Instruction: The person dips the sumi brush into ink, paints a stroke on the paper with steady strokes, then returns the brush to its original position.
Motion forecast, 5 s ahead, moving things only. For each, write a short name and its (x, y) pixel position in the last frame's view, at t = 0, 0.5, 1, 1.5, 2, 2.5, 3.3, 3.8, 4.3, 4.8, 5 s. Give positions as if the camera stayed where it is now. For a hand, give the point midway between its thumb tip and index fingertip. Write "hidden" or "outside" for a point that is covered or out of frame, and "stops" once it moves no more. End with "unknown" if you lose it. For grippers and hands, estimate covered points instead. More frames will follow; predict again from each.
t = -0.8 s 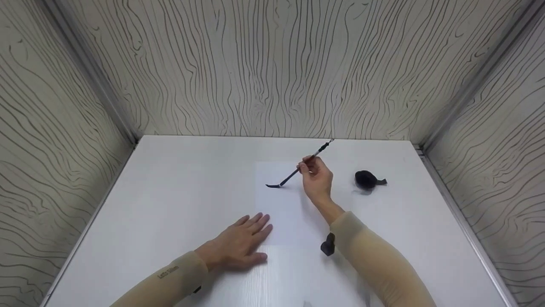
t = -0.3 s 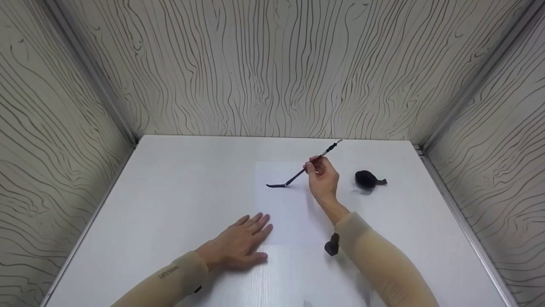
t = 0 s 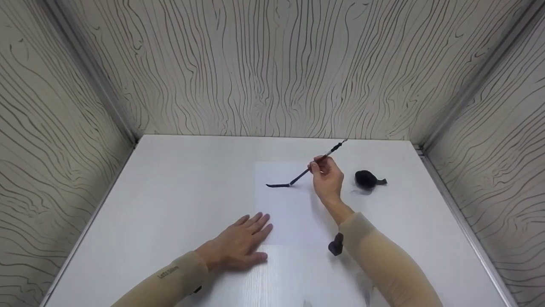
black sumi brush: (317, 164) (324, 164) (328, 164) (331, 165) (334, 161) (346, 159) (363, 161) (371, 178) (374, 186) (377, 196) (378, 197)
right hand: (319, 169) (326, 169) (331, 170) (334, 170) (339, 165) (348, 164) (363, 169) (371, 181) (377, 196) (380, 208) (381, 210)

